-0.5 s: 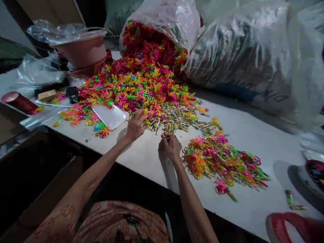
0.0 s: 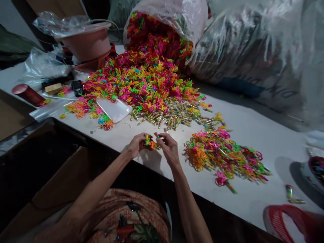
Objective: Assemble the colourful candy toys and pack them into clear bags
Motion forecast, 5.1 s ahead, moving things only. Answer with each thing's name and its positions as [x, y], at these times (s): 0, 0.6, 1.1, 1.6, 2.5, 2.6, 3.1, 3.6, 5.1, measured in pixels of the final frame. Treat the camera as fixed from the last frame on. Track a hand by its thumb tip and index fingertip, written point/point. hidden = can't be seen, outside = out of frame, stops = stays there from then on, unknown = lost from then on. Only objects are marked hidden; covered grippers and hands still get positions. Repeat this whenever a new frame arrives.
yellow and orange plastic toy topper: [150, 142] [153, 148] [156, 151] [158, 153] hidden hidden hidden hidden hidden
clear candy tube: [158, 138] [159, 145] [165, 151] [166, 153] hidden hidden hidden hidden hidden
green and yellow plastic toy topper: hidden hidden hidden hidden hidden hidden [145, 128] [153, 145] hidden
clear candy tube: [167, 130] [167, 130] [167, 130] [167, 130] [167, 130] [167, 130] [161, 135] [161, 144] hidden
left hand: [148, 137]/[149, 137] [157, 145]/[154, 144] [159, 150]/[155, 149] [160, 153]/[156, 152] [137, 113]/[140, 109] [139, 111]/[140, 108] [148, 126]/[144, 128] [154, 144]/[151, 144] [154, 109]/[158, 108]
right hand: [157, 139]/[156, 137] [157, 144]/[156, 143] [166, 150]/[164, 151] [166, 150]/[165, 154] [199, 133]/[201, 130] [172, 133]/[172, 130] [160, 136]/[160, 136] [162, 142]/[159, 143] [163, 122]/[164, 120]

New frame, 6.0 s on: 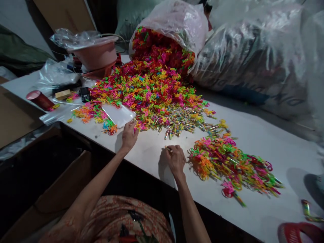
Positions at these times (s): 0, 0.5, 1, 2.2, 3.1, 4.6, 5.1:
pink and lime plastic toy topper: [137, 126] [145, 134] [164, 164] hidden hidden hidden hidden
clear candy tube: [169, 148] [167, 155] [172, 165] hidden hidden hidden hidden
magenta and yellow plastic toy topper: hidden hidden [144, 134] [137, 131] [155, 148] [176, 150] [176, 150]
clear candy tube: hidden [155, 144] [155, 144] [155, 144] [167, 153] hidden hidden
left hand: [138, 129]/[138, 122] [146, 138]/[146, 138] [167, 163]/[164, 162] [148, 137]/[151, 134] [158, 150]/[155, 144] unknown
right hand: [167, 148]/[166, 148] [164, 153]/[165, 153] [171, 163]/[170, 161] [198, 151]/[201, 149] [168, 151]/[170, 151] unknown

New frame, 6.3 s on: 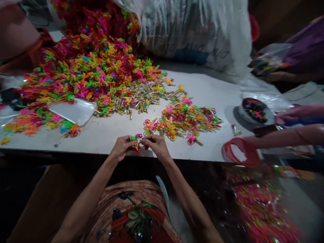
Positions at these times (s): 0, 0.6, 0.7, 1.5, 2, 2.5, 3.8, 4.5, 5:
black plastic grid rack: hidden hidden hidden hidden hidden hidden hidden outside [142, 138]
red, yellow and green plastic toy topper: [136, 141] [159, 129] hidden hidden hidden hidden hidden hidden hidden
left hand: [140, 141]/[136, 142] [158, 134]/[158, 123] [164, 132]/[163, 121] [81, 128]/[83, 123] [89, 115]/[93, 114] [88, 121]/[91, 121] [19, 179]/outside outside [130, 160]/[139, 154]
right hand: [141, 139]/[142, 141] [159, 144]/[160, 134] [161, 144]/[163, 133] [130, 134]/[130, 133] [132, 135]/[131, 132] [132, 136]/[132, 132] [132, 135]/[131, 134] [132, 138]/[130, 138] [166, 135]/[164, 131]

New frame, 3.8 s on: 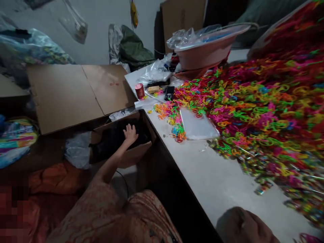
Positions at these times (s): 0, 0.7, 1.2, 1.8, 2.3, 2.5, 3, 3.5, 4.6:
black plastic grid rack: hidden [147, 120] [253, 239] outside [240, 239] [244, 240] [249, 239] [249, 239] [259, 239]
red, yellow and green plastic toy topper: hidden hidden hidden outside [265, 224] [245, 208] [212, 190] [211, 189] [214, 193]
pink and yellow candy toy: hidden hidden hidden hidden outside outside outside outside [257, 239]
left hand: [136, 133]/[134, 125] [143, 128]/[147, 121] [204, 226]/outside [228, 215]/[231, 203] [215, 203]/[228, 195] [211, 198]/[230, 183] [210, 195]/[230, 180] [216, 194]/[214, 192] [214, 190]/[216, 193]
right hand: [238, 212]/[234, 206] [235, 216]/[228, 208] outside outside [251, 225]/[255, 224] [229, 200]/[233, 202] [214, 195]/[210, 188] outside [222, 214]/[224, 217]

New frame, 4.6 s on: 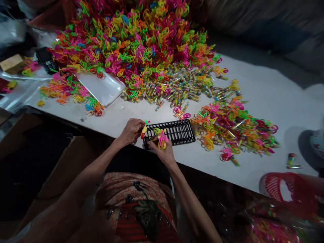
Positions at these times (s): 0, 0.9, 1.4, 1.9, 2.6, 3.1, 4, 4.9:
black plastic grid rack: [169, 134] [169, 134] [170, 137] [174, 138] [176, 135] [180, 136] [176, 135] [170, 135]
magenta and yellow plastic toy topper: [180, 113] [180, 113] [180, 113] [179, 119] [168, 119] [175, 118] [157, 121] [147, 121]
pink and yellow candy toy: [161, 138] [149, 144] [146, 144] [148, 142] [152, 138] [154, 144] hidden hidden
left hand: [143, 129]/[145, 129] [147, 128]/[147, 127] [142, 130]/[144, 117] [153, 128]/[157, 114] [158, 126]/[158, 110] [169, 123]/[170, 113] [159, 128]/[157, 109] [157, 129]/[152, 111]
right hand: [149, 141]/[151, 140] [147, 143]/[145, 145] [187, 113]/[181, 112] [184, 126]/[179, 123] [163, 124]/[164, 125] [168, 123]/[168, 125] [152, 124]/[150, 126] [208, 147]/[204, 144]

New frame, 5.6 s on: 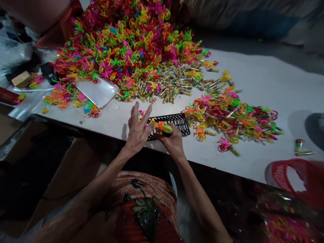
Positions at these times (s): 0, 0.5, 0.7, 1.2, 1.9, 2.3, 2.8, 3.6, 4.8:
yellow and orange candy toy: [161, 127] [151, 134] [150, 134] [149, 134] [146, 135] hidden hidden [147, 133] hidden
orange, yellow and red candy toy: hidden hidden hidden [192, 114] [155, 118] [143, 118] [145, 119] [149, 122] hidden
orange and yellow candy toy: [201, 132] [201, 132] [201, 132] [201, 132] [201, 132] [201, 132] [202, 132] [154, 136] hidden
left hand: [153, 124]/[151, 109] [148, 123]/[150, 110] [151, 125]/[152, 110] [147, 124]/[153, 113] [147, 124]/[151, 110] [149, 124]/[155, 112] [149, 122]/[153, 114] [147, 120]/[151, 108] [152, 127]/[150, 108]
right hand: [157, 132]/[160, 134] [146, 135]/[145, 138] [146, 138]/[141, 137] [194, 119]/[195, 122] [151, 122]/[151, 123] [149, 123]/[145, 123] [201, 134]/[198, 135] [151, 138]/[150, 138] [151, 123]/[149, 125]

